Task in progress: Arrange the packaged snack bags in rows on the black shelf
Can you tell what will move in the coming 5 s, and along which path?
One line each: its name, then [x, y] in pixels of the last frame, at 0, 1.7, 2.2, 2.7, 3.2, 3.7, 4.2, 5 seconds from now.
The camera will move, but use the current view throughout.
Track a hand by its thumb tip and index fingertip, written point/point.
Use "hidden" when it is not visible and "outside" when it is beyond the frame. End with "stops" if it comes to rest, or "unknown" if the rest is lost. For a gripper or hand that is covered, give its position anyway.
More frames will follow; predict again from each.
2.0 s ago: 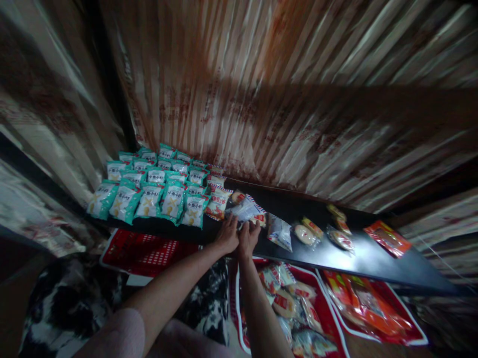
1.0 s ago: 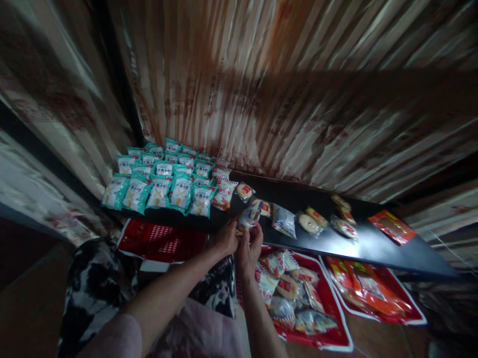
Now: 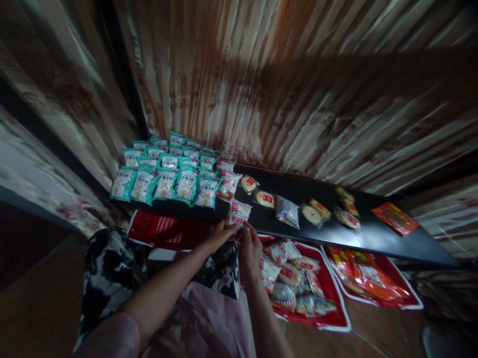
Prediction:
white snack bag with striped edges: [239, 215] [239, 225] [238, 222] [239, 222] [237, 222] [231, 218] [227, 219] [227, 223]
left hand: [239, 225]/[237, 221] [229, 225]/[232, 231] [225, 224]/[229, 229] [224, 226]/[228, 223] [227, 223]/[231, 222] [232, 224]/[231, 221] [228, 220]/[229, 219] [224, 218]/[230, 221]
right hand: [248, 228]/[244, 222] [246, 230]/[241, 229] [240, 232]/[244, 224] [238, 231]/[247, 223] [234, 233]/[244, 223] [232, 238]/[234, 226] [236, 239]/[235, 229] [242, 238]/[241, 229]

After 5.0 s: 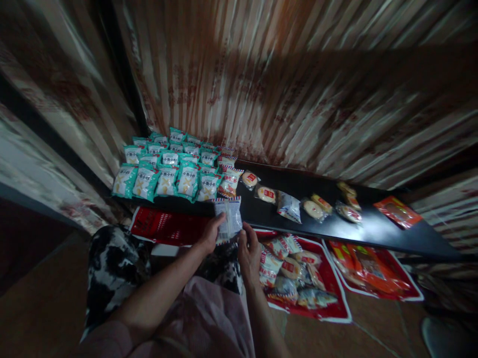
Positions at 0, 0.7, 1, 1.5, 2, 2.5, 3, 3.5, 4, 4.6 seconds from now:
white snack bag with striped edges: [229, 218] [230, 218] [231, 219] [235, 218] [249, 221] [252, 213] [243, 206] [241, 196] [238, 189] [235, 188]
left hand: [226, 213]/[232, 216] [230, 215]/[233, 216] [229, 217]/[232, 218] [233, 220]/[237, 220] [238, 224]/[242, 218] [236, 227]/[237, 215] [230, 219]/[232, 208] [228, 212]/[231, 199] [228, 207]/[230, 194] [228, 212]/[232, 197]
right hand: [244, 232]/[243, 224] [236, 234]/[239, 223] [235, 234]/[242, 224] [232, 234]/[244, 225] [241, 234]/[248, 227] [252, 228]/[254, 221] [245, 217]/[249, 210] [240, 207]/[240, 202] [240, 199]/[242, 194] [236, 199]/[237, 194]

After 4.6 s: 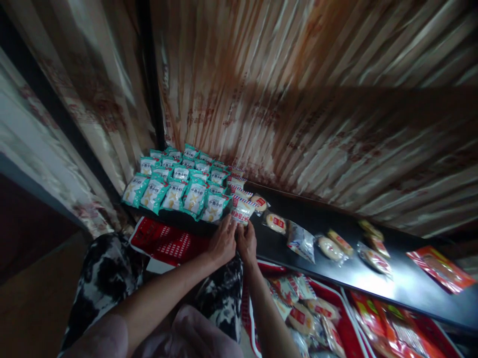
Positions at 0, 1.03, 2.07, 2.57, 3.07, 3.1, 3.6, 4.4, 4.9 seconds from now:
right hand: [241, 224]/[243, 218] [247, 208]/[245, 204] stops

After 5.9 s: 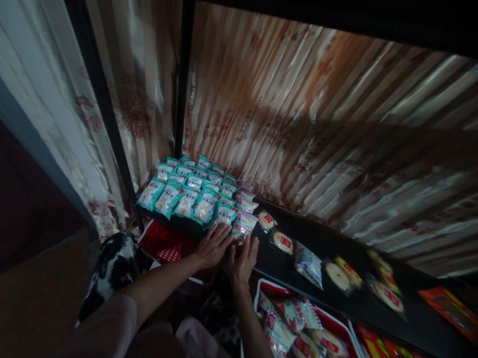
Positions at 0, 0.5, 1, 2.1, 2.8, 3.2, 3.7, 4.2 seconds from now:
left hand: [226, 247]/[234, 235] [223, 241]/[229, 230] [221, 241]/[228, 228] [237, 245]/[245, 232] [241, 244]/[250, 232] [241, 245]/[250, 234] [243, 245]/[251, 234] [243, 243]/[249, 230]
right hand: [234, 245]/[248, 234] [224, 246]/[231, 231] [233, 246]/[241, 233] [240, 242]/[248, 230] [244, 242]/[250, 230] [244, 242]/[253, 230] [245, 241]/[251, 230] [248, 240]/[253, 229]

